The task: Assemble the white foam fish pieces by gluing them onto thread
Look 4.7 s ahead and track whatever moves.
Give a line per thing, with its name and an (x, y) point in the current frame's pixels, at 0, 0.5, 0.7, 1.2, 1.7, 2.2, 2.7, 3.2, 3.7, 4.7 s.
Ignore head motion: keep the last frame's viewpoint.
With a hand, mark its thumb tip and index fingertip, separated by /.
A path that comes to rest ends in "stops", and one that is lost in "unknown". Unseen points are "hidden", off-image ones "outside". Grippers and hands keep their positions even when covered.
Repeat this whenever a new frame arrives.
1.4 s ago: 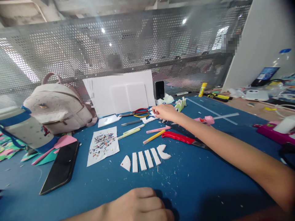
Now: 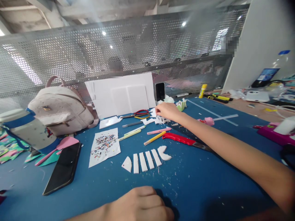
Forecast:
left hand: outside outside outside outside outside outside outside outside outside (111, 130)/(111, 134)
right hand: (156, 115)/(156, 111) (158, 118)/(157, 114) (153, 119)/(152, 114) (150, 123)/(148, 118) (143, 111)/(143, 113) (140, 115)/(141, 118) (138, 125)/(139, 125) (140, 133)/(141, 133) (141, 139)/(144, 137) (140, 137)/(142, 135)

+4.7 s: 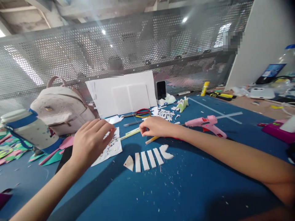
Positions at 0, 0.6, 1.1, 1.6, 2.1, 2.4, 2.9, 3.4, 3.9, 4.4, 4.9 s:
thin wire-like thread: hidden hidden hidden (135, 119) (134, 111) (134, 112) (135, 112) (137, 112) (140, 113) (143, 121) (150, 128)
tiny bead: hidden hidden hidden (121, 137) (127, 139) stops
left hand: (112, 130)/(113, 133) (118, 141)/(116, 140) (118, 140)/(114, 139) (122, 134)/(120, 133) (127, 138)/(126, 133) (127, 139)/(126, 133) (128, 139)/(126, 132) (127, 138)/(125, 130) (127, 137)/(123, 130) (126, 137)/(122, 130) (126, 137)/(120, 132)
right hand: (141, 136)/(144, 134) (140, 136)/(144, 135) (139, 135)/(143, 134) (137, 132)/(138, 133) (130, 135)/(131, 135) (130, 136)/(131, 136) (130, 135)/(131, 136) (130, 134)/(131, 135) (129, 134)/(131, 136) (130, 135)/(132, 136) (129, 138)/(131, 140)

